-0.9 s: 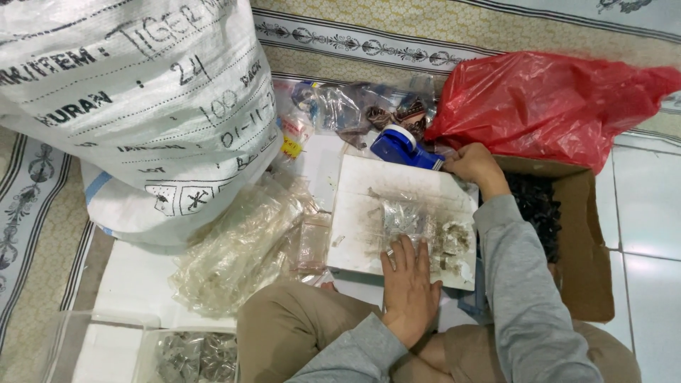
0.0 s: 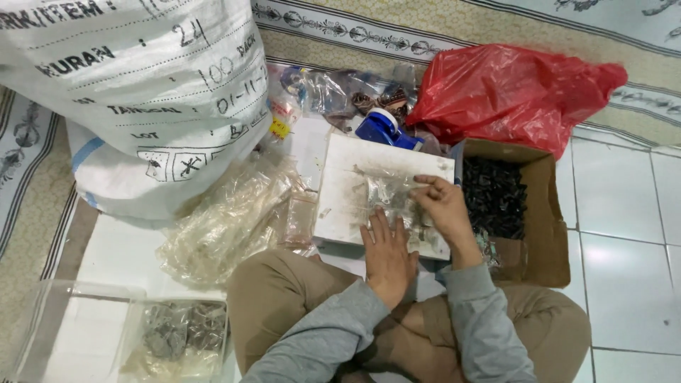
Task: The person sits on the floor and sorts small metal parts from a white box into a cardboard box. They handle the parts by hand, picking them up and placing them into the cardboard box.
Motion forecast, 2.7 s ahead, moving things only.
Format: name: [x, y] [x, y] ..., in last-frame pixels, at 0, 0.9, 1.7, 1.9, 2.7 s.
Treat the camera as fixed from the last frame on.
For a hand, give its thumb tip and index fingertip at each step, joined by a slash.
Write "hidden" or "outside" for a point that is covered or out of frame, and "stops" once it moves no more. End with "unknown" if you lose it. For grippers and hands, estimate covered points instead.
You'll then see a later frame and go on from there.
small clear plastic bag of metal parts: [389, 198] [383, 195] [395, 208] [408, 223] [421, 214]
left hand: [417, 251]/[396, 219] [406, 249]/[390, 224] [393, 227]/[392, 224] [387, 222]/[389, 222] [415, 234]/[413, 208]
right hand: [410, 195]/[414, 179] [385, 208]/[400, 208] [418, 242]/[430, 209] [415, 235]/[419, 217] [419, 240]/[422, 213]

